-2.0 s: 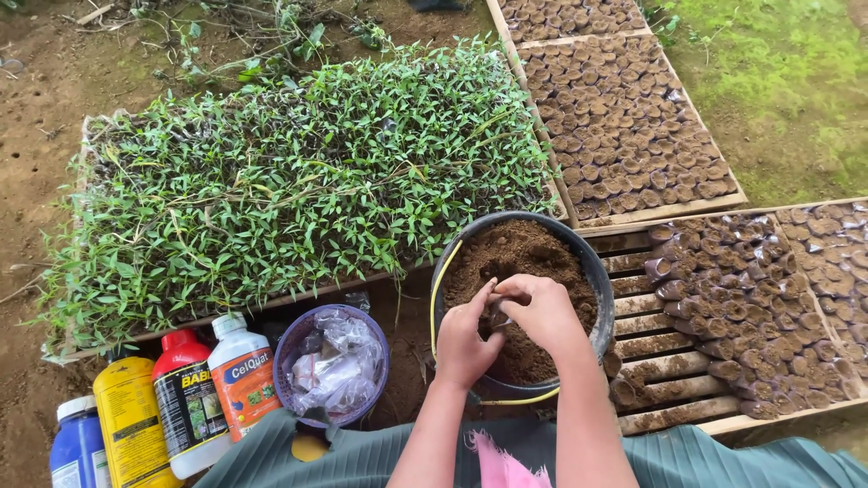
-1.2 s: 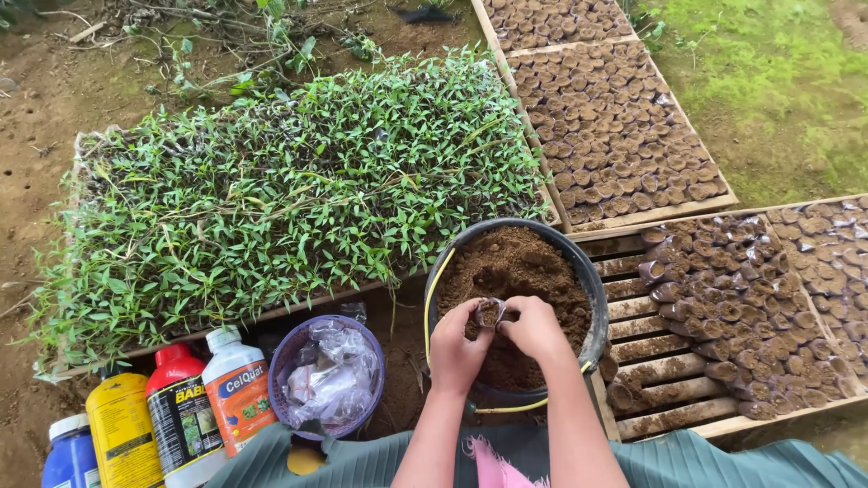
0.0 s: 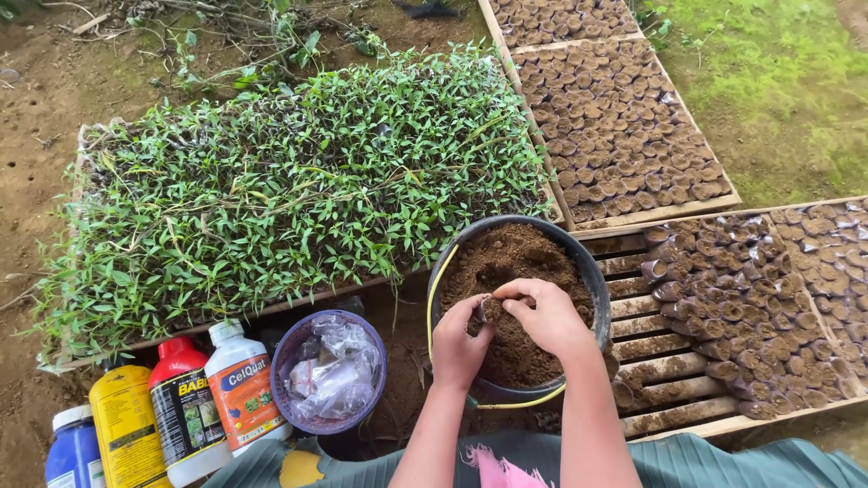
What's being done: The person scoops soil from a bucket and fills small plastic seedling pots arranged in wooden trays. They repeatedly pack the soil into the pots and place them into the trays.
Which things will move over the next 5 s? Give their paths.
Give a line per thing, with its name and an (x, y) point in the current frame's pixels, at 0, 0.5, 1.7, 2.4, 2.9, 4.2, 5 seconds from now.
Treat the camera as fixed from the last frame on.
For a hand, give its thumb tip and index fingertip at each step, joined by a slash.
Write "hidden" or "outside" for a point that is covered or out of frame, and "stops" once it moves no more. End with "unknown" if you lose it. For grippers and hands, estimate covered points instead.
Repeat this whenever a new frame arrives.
right hand: (509, 303)/(496, 294) (498, 310)/(498, 292) (495, 310)/(493, 298) (505, 320)/(504, 296) (515, 307)/(508, 297) (497, 299)/(499, 278) (486, 305)/(490, 286)

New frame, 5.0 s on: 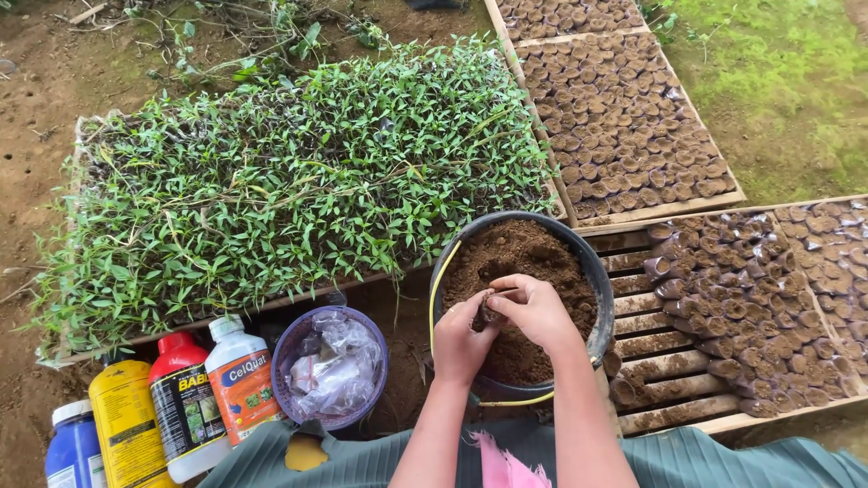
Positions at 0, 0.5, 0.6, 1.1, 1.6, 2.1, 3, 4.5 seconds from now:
right hand: (490, 301)/(493, 282) (503, 306)/(493, 288) (501, 308)/(489, 290) (514, 302)/(511, 286) (500, 321)/(498, 312) (508, 298)/(499, 284) (510, 288)/(507, 270) (486, 298)/(491, 289)

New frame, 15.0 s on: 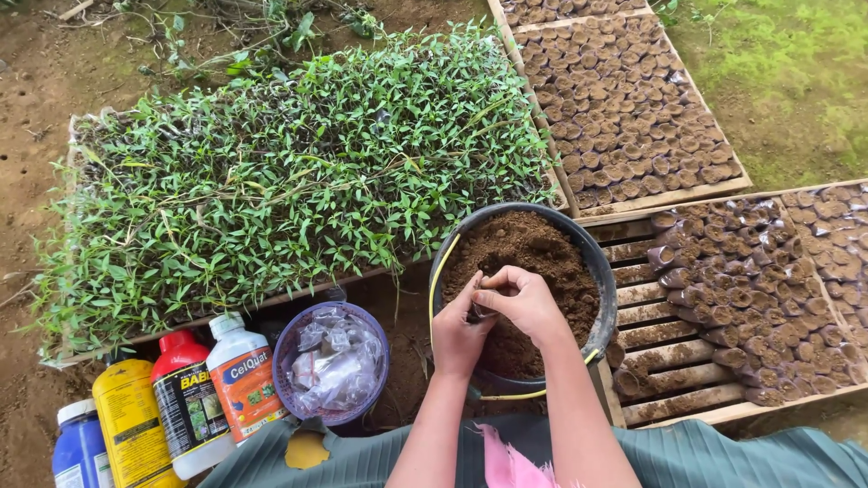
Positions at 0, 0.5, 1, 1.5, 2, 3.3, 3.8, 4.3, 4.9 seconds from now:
right hand: (474, 298)/(483, 286) (476, 299)/(480, 286) (473, 313)/(477, 285) (470, 317)/(477, 286) (469, 306)/(475, 285) (476, 303)/(477, 283) (478, 305)/(478, 282) (508, 284)/(502, 276) (504, 308)/(499, 299)

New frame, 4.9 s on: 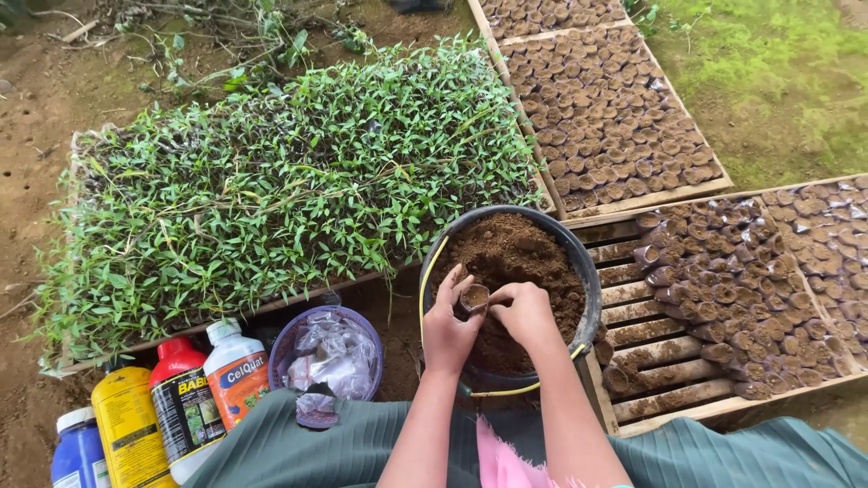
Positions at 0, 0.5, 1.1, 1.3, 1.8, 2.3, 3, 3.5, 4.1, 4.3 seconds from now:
small clear plastic seedling pot: (473, 298) (472, 300) (469, 302) (471, 303) (470, 303) (469, 304) (469, 302) (468, 302) (489, 313) (513, 320)
left hand: (484, 306)/(460, 266) (484, 314)/(465, 268) (487, 310)/(466, 269) (486, 310)/(467, 271) (485, 310)/(464, 268) (485, 309)/(466, 267) (483, 307)/(463, 268) (477, 306)/(461, 270) (503, 324)/(486, 280) (524, 336)/(509, 285)
right hand: (494, 308)/(489, 299) (491, 288)/(481, 276) (459, 302)/(465, 282) (460, 304)/(465, 282) (463, 302)/(466, 281) (465, 291)/(465, 281) (466, 303)/(465, 281) (456, 309)/(461, 280) (477, 318)/(482, 290) (504, 323)/(512, 288)

